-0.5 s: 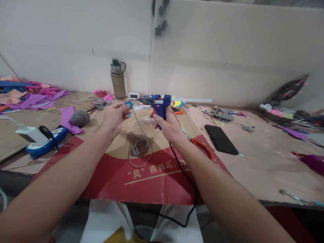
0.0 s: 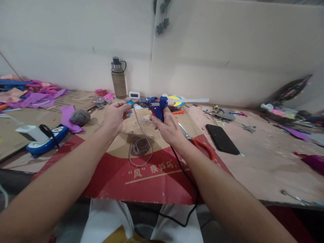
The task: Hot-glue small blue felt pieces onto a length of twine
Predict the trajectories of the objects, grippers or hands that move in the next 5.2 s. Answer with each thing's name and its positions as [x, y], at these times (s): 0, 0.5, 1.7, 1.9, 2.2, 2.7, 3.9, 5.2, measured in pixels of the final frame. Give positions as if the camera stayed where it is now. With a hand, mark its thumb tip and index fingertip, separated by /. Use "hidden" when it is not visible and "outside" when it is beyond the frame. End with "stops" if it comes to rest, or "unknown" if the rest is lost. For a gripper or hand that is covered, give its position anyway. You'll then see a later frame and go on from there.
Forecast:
small blue felt star: [130, 103] [131, 104] [131, 104] [131, 104] [132, 105] [131, 104] [142, 109] [144, 112]
blue hot glue gun: [157, 106] [157, 106] [157, 106] [157, 106] [151, 110] [167, 108] hidden hidden
left hand: [134, 104]/[128, 105] [134, 104]/[129, 105] [134, 105]/[130, 105] [135, 105]/[130, 105] [135, 106]/[131, 106] [132, 105]/[128, 105] [145, 110]/[139, 110] [148, 113]/[144, 112]
right hand: [152, 116]/[150, 108] [153, 117]/[151, 106] [154, 117]/[151, 108] [154, 117]/[152, 108] [153, 120]/[149, 111] [161, 113]/[162, 115] [151, 110]/[152, 116] [154, 114]/[154, 115]

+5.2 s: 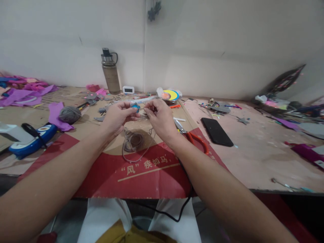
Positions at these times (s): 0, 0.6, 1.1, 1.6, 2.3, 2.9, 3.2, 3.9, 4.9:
small blue felt star: [136, 107] [140, 112] [142, 113] [142, 117] [140, 118] [139, 116] [140, 116] [140, 116] [141, 112]
left hand: [140, 109]/[136, 107] [145, 113]/[143, 112] [145, 114]/[144, 113] [144, 114]/[142, 117] [142, 116]/[141, 117] [142, 114]/[138, 114] [143, 113]/[139, 112] [144, 111]/[139, 113] [142, 108]/[138, 109]

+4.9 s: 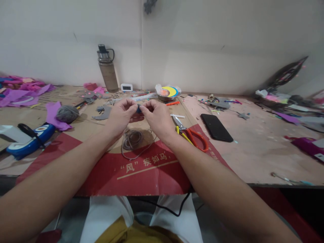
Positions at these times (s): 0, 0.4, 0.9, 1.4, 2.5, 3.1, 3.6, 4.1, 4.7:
small blue felt star: [139, 109] [140, 109] [144, 112] [142, 119] [140, 102] [141, 103] [143, 109] [136, 106] [137, 104]
left hand: [140, 105]/[135, 106] [141, 106]/[138, 107] [142, 107]/[142, 109] [141, 121]/[139, 120] [138, 106]/[135, 109] [140, 108]/[141, 110] [141, 108]/[140, 113] [139, 109]/[135, 111] [141, 107]/[138, 109]
right hand: [141, 106]/[142, 111] [142, 105]/[145, 108] [145, 107]/[147, 110] [142, 117]/[143, 119] [141, 106]/[144, 109] [142, 107]/[146, 107] [142, 112]/[149, 114] [142, 109]/[145, 108] [141, 107]/[142, 110]

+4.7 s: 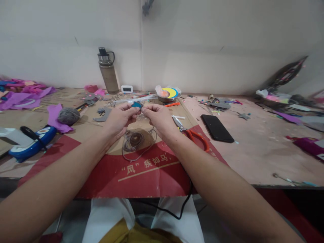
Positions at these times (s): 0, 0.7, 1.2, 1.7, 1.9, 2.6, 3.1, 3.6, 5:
small blue felt star: [137, 105] [141, 119] [140, 122] [137, 116] [138, 115] [142, 115] [139, 114] [140, 113] [143, 109]
left hand: [141, 109]/[138, 110] [142, 117]/[141, 117] [142, 120]/[139, 122] [139, 111]/[136, 114] [140, 110]/[137, 114] [143, 111]/[142, 114] [139, 109]/[138, 113] [140, 108]/[139, 111] [145, 109]/[144, 108]
right hand: [141, 109]/[142, 111] [143, 118]/[147, 120] [143, 118]/[144, 121] [142, 112]/[144, 114] [142, 111]/[145, 114] [145, 111]/[146, 114] [143, 110]/[145, 112] [143, 109]/[147, 112] [144, 105]/[151, 110]

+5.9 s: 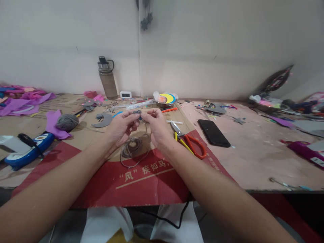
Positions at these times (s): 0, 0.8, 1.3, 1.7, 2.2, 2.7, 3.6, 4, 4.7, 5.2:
small blue felt star: [139, 115] [136, 116] [130, 111] [125, 110] [120, 109] [121, 109] [121, 109] [120, 108] [132, 114] [136, 118]
blue hot glue gun: hidden [163, 120] [153, 121] [156, 118] [148, 101] [148, 101] [148, 102] [151, 99] [149, 121] [149, 121]
left hand: [141, 115]/[139, 116] [143, 118]/[140, 117] [136, 114]/[132, 113] [131, 113]/[128, 112] [124, 113]/[122, 111] [125, 113]/[123, 111] [127, 113]/[124, 111] [125, 111]/[121, 110] [137, 118]/[134, 117] [142, 122]/[140, 121]
right hand: [141, 112]/[148, 113] [142, 117]/[146, 111] [152, 125]/[160, 119] [157, 124]/[158, 122] [151, 116]/[148, 105] [154, 117]/[152, 108] [155, 116]/[153, 108] [157, 114]/[154, 104] [150, 114]/[154, 115] [141, 117]/[147, 117]

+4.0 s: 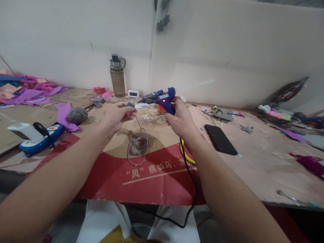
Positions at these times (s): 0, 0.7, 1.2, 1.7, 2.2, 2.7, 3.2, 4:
small blue felt star: [131, 105] [142, 112] [146, 116] [145, 116] [145, 116] [146, 116] [146, 117] [145, 113]
blue hot glue gun: [165, 99] [161, 121] stops
left hand: [135, 108]/[131, 108] [147, 116]/[144, 116] [151, 121]/[149, 119] [150, 121]/[149, 119] [149, 121]/[148, 119] [151, 121]/[148, 120] [152, 122]/[150, 121] [150, 116]/[146, 116]
right hand: [167, 115]/[165, 105] [159, 114]/[163, 115] [151, 116]/[157, 116] [151, 116]/[156, 115] [153, 116]/[157, 115] [152, 116]/[157, 115] [152, 117]/[157, 116] [145, 119]/[149, 114]

